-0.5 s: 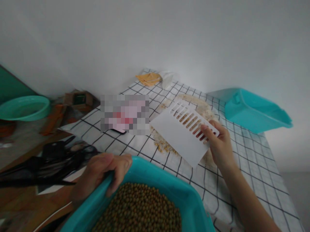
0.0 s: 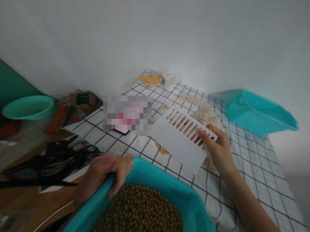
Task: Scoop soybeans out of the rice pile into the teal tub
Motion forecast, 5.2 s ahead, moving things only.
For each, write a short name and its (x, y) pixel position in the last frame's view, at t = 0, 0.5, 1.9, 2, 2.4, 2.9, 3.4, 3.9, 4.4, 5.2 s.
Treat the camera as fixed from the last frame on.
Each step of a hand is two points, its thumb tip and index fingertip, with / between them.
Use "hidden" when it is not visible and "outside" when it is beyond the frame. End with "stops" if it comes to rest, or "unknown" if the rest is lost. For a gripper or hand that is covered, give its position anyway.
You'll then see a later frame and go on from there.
white slotted plastic scraper: (183, 139) (175, 147) (194, 142) (191, 143) (194, 136) (190, 142) (191, 139) (189, 142) (185, 143) (186, 144)
teal tub of soybeans: (142, 208) (142, 206) (150, 211) (150, 210) (148, 203) (148, 204) (153, 216) (151, 220) (151, 224) (152, 224)
left hand: (119, 156)/(111, 200) (118, 156)/(111, 201) (120, 149)/(112, 185) (120, 148)/(111, 184) (120, 147)/(112, 185) (119, 148)/(114, 186) (118, 149)/(116, 185) (116, 151)/(113, 191) (115, 154)/(111, 193) (115, 156)/(112, 192)
right hand: (196, 129)/(199, 142) (190, 135)/(193, 148) (209, 130)/(214, 137) (206, 130)/(212, 139) (209, 125)/(211, 136) (206, 129)/(211, 142) (207, 129)/(211, 141) (204, 131)/(209, 143) (200, 134)/(206, 145) (200, 134)/(206, 144)

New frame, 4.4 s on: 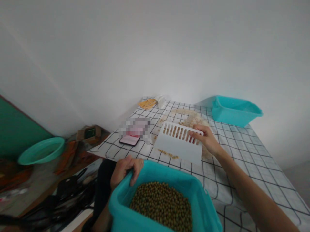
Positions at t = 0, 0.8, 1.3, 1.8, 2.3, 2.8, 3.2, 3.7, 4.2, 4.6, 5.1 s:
white slotted plastic scraper: (179, 142) (180, 142) (179, 142) (177, 141) (176, 145) (175, 147) (175, 145) (176, 143) (175, 146) stops
right hand: (186, 132)/(195, 140) (187, 132)/(195, 140) (187, 132)/(195, 140) (186, 132)/(194, 140) (184, 134)/(192, 142) (183, 135)/(191, 143) (184, 134)/(192, 141) (185, 133)/(193, 140) (183, 135)/(190, 142) stops

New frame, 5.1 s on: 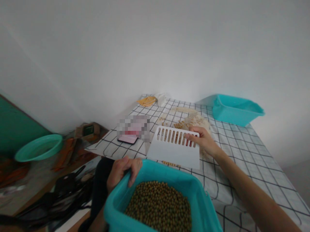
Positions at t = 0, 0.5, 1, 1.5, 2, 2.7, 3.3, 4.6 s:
white slotted plastic scraper: (175, 147) (173, 150) (174, 150) (179, 141) (170, 149) (182, 135) (197, 123) (186, 132)
right hand: (182, 135)/(191, 143) (181, 141)/(183, 146) (181, 142)/(184, 146) (188, 132)/(190, 137) (177, 140)/(181, 146) (190, 127)/(192, 133) (208, 118)/(211, 124) (197, 124)/(198, 128)

